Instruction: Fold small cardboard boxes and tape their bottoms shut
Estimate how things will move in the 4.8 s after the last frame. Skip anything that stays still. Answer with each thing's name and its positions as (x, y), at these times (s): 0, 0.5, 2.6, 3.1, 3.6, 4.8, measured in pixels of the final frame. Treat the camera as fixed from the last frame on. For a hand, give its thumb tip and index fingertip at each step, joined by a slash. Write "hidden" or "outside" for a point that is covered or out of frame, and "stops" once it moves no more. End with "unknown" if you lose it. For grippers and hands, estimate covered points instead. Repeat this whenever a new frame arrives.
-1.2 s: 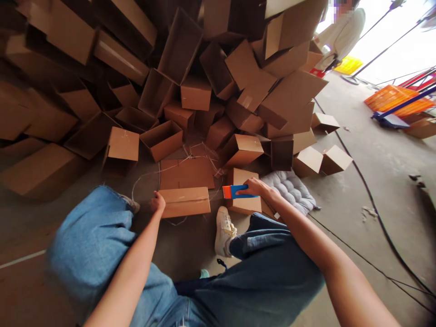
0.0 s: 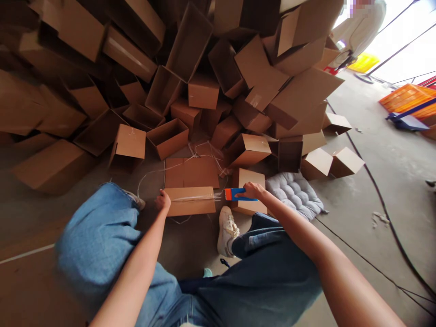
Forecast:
small oblong cardboard box: (190, 201) (190, 201) (189, 201) (189, 201) (194, 191) (188, 199)
blue and orange tape dispenser: (237, 194) (227, 197) (253, 184) stops
left hand: (160, 190)/(164, 199) (160, 190)/(164, 199) (160, 191)/(164, 200) (160, 191)/(163, 200) (173, 186)/(172, 187) (177, 200)/(163, 198)
right hand: (235, 195)/(245, 191) (223, 199)/(231, 194) (255, 190)/(252, 188) (206, 194)/(211, 195) (209, 189)/(216, 185) (203, 197)/(210, 196)

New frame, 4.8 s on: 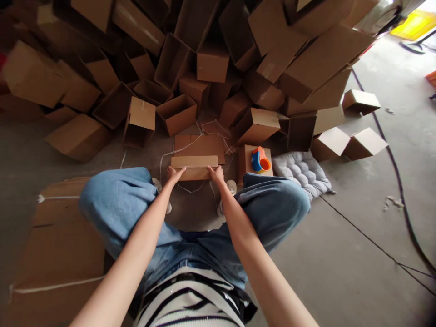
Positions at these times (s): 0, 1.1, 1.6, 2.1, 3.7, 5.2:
right hand: (208, 167)/(215, 167) (205, 163)/(217, 164) (207, 168)/(219, 170) (211, 174)/(215, 172) (219, 174)/(218, 171) (206, 174)/(216, 172)

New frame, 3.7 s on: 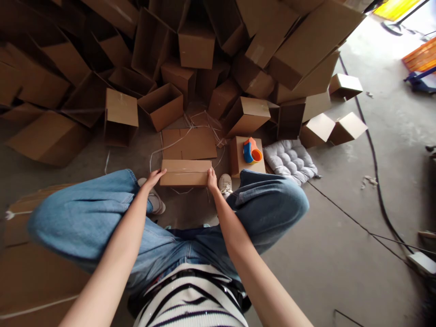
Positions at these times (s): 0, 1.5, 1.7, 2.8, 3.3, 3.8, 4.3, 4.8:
left hand: (169, 169)/(168, 171) (177, 173)/(162, 167) (177, 172)/(162, 167) (182, 172)/(161, 167) (177, 170)/(162, 169) (168, 170)/(166, 170) (174, 172)/(168, 171) (179, 175)/(161, 168)
right hand: (210, 169)/(209, 166) (198, 171)/(207, 168) (199, 171)/(209, 167) (189, 170)/(211, 161) (189, 171)/(210, 162) (189, 171)/(211, 162) (194, 174)/(209, 160) (192, 174)/(210, 161)

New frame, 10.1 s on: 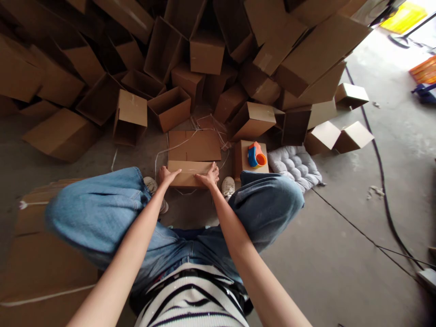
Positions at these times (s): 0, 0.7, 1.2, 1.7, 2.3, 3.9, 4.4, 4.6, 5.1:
right hand: (196, 175)/(214, 162) (188, 169)/(214, 162) (195, 170)/(214, 162) (197, 171)/(215, 163) (195, 171)/(217, 163) (214, 173)/(214, 170) (206, 176)/(210, 175) unknown

